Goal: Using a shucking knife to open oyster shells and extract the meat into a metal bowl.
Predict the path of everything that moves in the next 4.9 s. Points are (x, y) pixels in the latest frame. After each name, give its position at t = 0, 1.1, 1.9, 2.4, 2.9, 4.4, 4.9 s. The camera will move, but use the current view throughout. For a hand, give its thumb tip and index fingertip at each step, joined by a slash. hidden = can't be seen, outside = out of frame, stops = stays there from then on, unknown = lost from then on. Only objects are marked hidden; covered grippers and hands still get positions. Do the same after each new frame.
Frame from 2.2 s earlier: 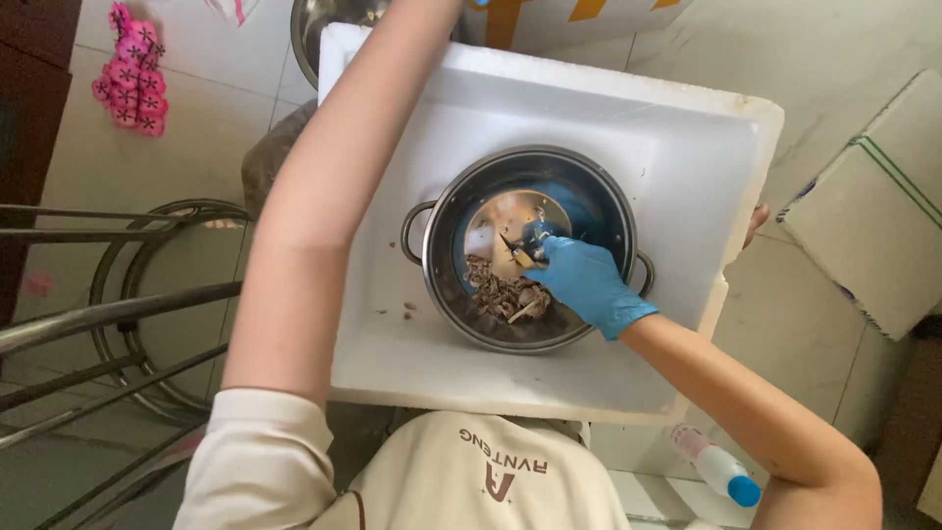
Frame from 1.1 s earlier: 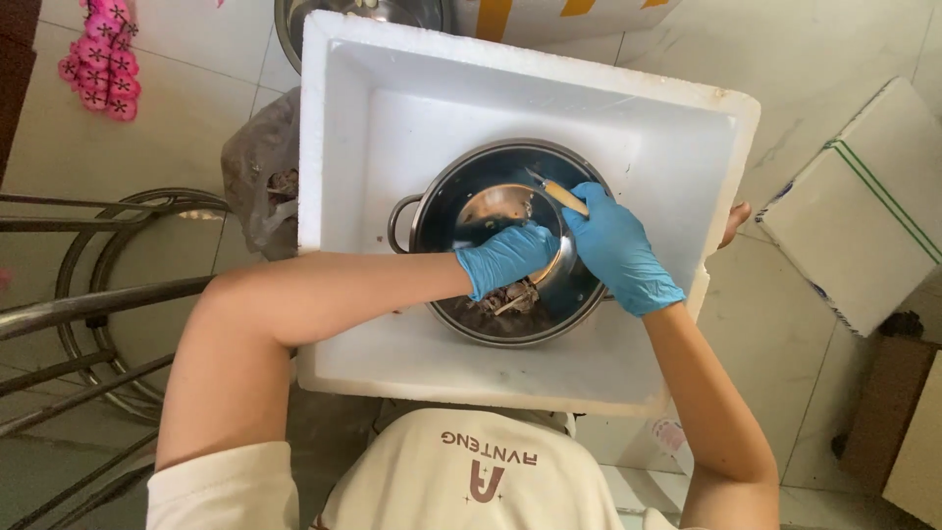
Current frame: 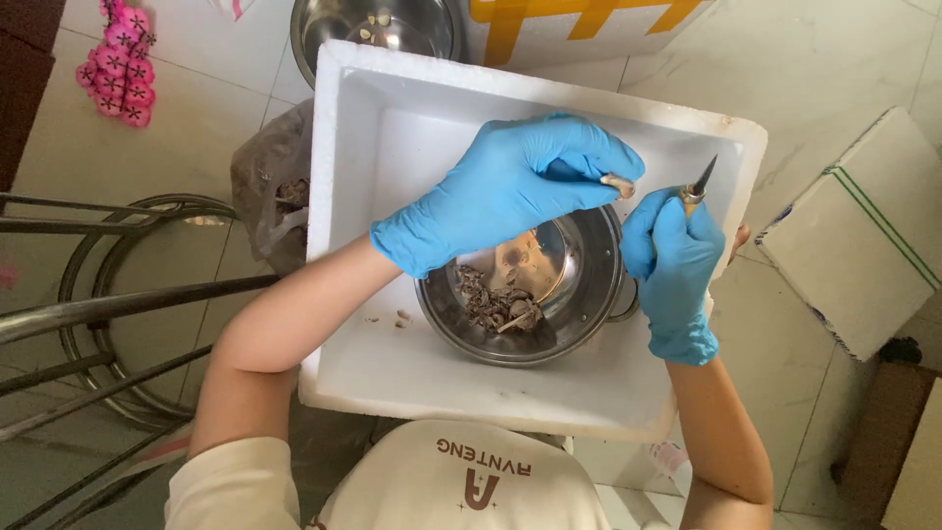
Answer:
small knife with wooden handle: (692, 196) (694, 225) (673, 201) hidden hidden hidden outside
garlic clove: (618, 185) (630, 224) (623, 217) hidden hidden hidden hidden
left hand: (616, 195)/(631, 169) (618, 224)/(641, 203) (603, 209)/(615, 207) (571, 230)/(567, 234) (562, 244)/(545, 237) outside outside
right hand: (648, 202)/(641, 237) (658, 226)/(640, 244) (654, 195)/(633, 238) outside outside unknown

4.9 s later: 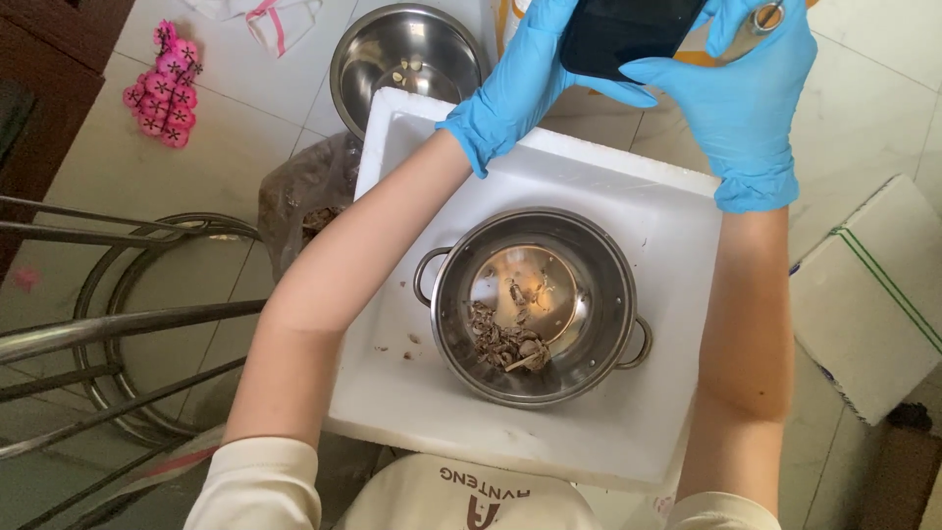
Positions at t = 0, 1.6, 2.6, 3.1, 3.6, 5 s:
small knife with wooden handle: (767, 18) hidden (531, 281) (508, 290) (545, 248) (620, 306)

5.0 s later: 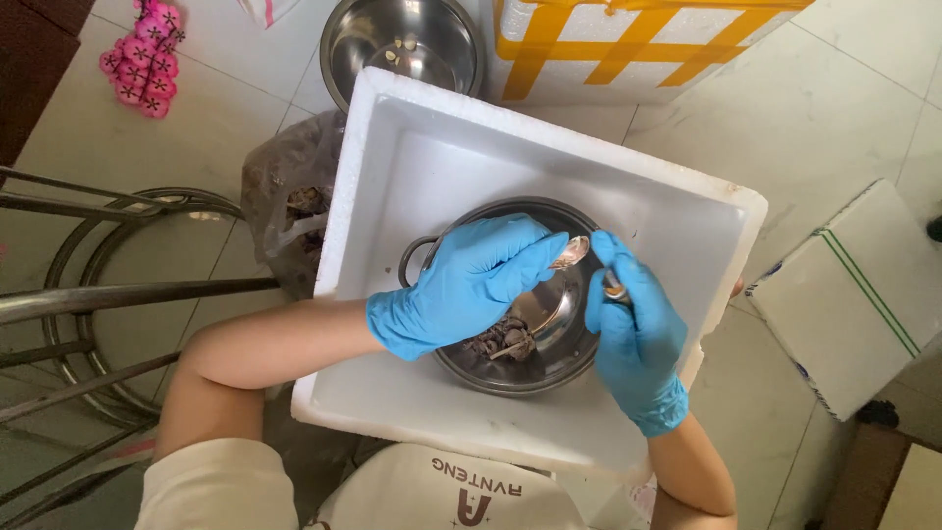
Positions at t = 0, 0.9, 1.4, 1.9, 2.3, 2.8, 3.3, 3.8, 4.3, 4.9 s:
small knife with wooden handle: (614, 290) (585, 287) (585, 288) (591, 299) (599, 319) (609, 305) (593, 290) (606, 283) (636, 278) (592, 270)
garlic clove: (571, 252) (579, 263) (576, 262) (578, 264) (584, 286) (593, 277) (576, 278) (592, 261) (592, 260) (578, 220)
left hand: (555, 250)/(556, 272) (561, 259)/(548, 301) (559, 268)/(547, 306) (560, 276)/(554, 304) (563, 291)/(564, 313) (568, 276)/(575, 286) (589, 260)/(579, 268) (579, 258)/(586, 256) (576, 257)/(587, 250) (563, 230)/(571, 214)
right hand: (612, 287)/(616, 242) (580, 296)/(611, 263) (568, 294)/(607, 258) (573, 297)/(609, 251) (568, 303)/(597, 259) (573, 307)/(594, 264) (581, 294)/(597, 258) (587, 292)/(602, 243) (607, 290)/(610, 234) (604, 289)/(580, 257)

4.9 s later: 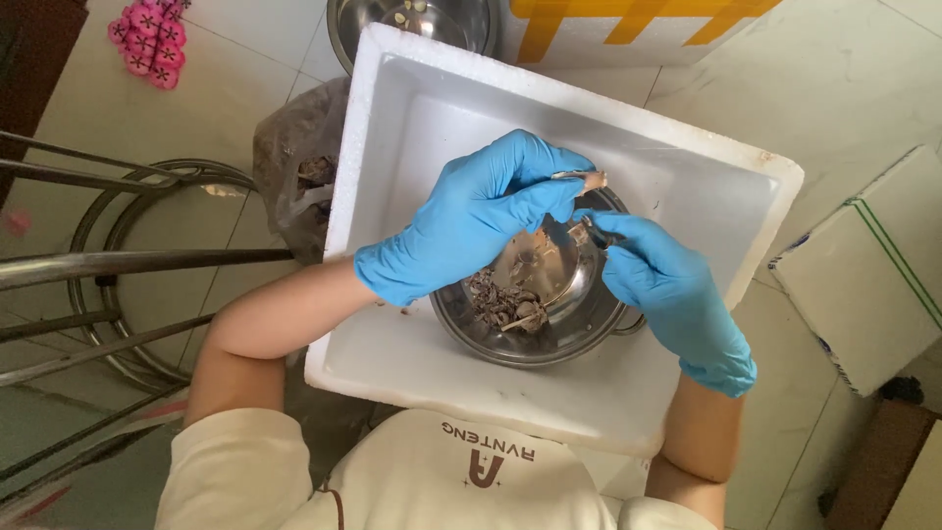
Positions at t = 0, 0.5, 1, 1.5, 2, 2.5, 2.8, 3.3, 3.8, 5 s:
small knife with wooden handle: (606, 238) (610, 250) (596, 251) (596, 248) (610, 236) (612, 234) (611, 234) (608, 233) (585, 241) (542, 266)
garlic clove: (593, 181) (592, 184) (597, 184) (596, 190) (589, 211) (590, 216) stops
left hand: (576, 192)/(586, 176) (574, 194)/(588, 179) (578, 192)/(589, 179) (580, 200)/(587, 190) (579, 203)/(580, 209) (583, 206)/(579, 213) (583, 206)/(579, 215) stops
right hand: (619, 258)/(594, 225) (611, 264)/(593, 229) (598, 259)/(574, 234) (599, 258)/(577, 231) (610, 248)/(590, 227) (613, 246)/(593, 228) (612, 246)/(591, 229) (611, 245)/(590, 229) (568, 242)/(565, 224) (558, 277)/(528, 260)

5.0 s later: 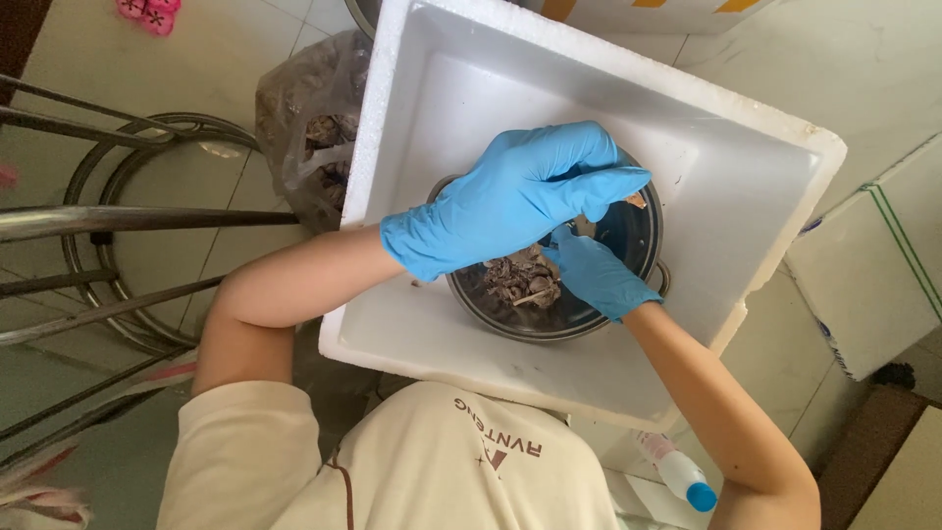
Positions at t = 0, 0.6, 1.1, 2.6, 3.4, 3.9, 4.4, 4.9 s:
right hand: (568, 256)/(537, 238) (556, 254)/(556, 238) (623, 214)/(614, 191) (549, 236)/(549, 242) (550, 242)/(558, 253) (551, 242)/(561, 254) (546, 241)/(564, 256) (542, 243)/(575, 259)

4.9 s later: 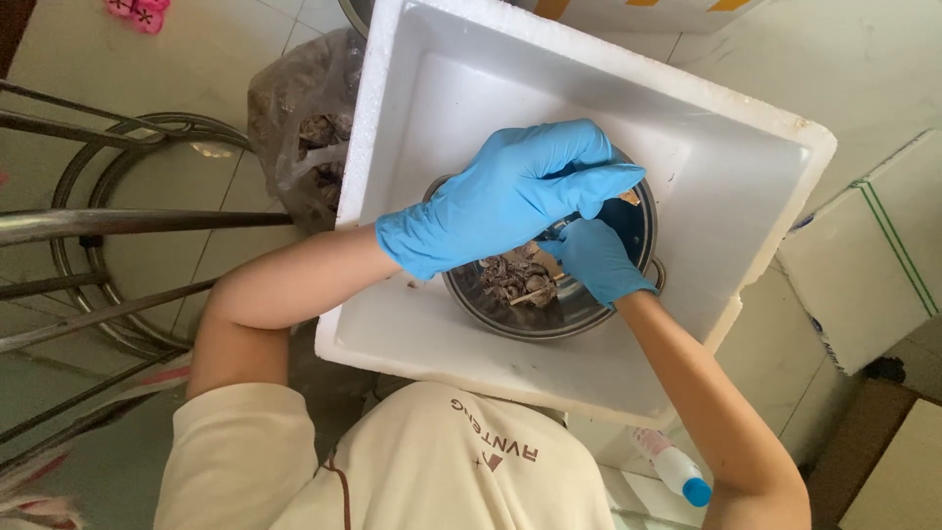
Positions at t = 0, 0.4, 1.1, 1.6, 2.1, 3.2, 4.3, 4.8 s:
right hand: (539, 241)/(571, 257) (537, 248)/(568, 257) (556, 258)/(563, 262) (550, 257)/(553, 241) (550, 255)/(552, 245) (548, 268)/(552, 272) (551, 260)/(557, 269) (550, 259)/(555, 256)

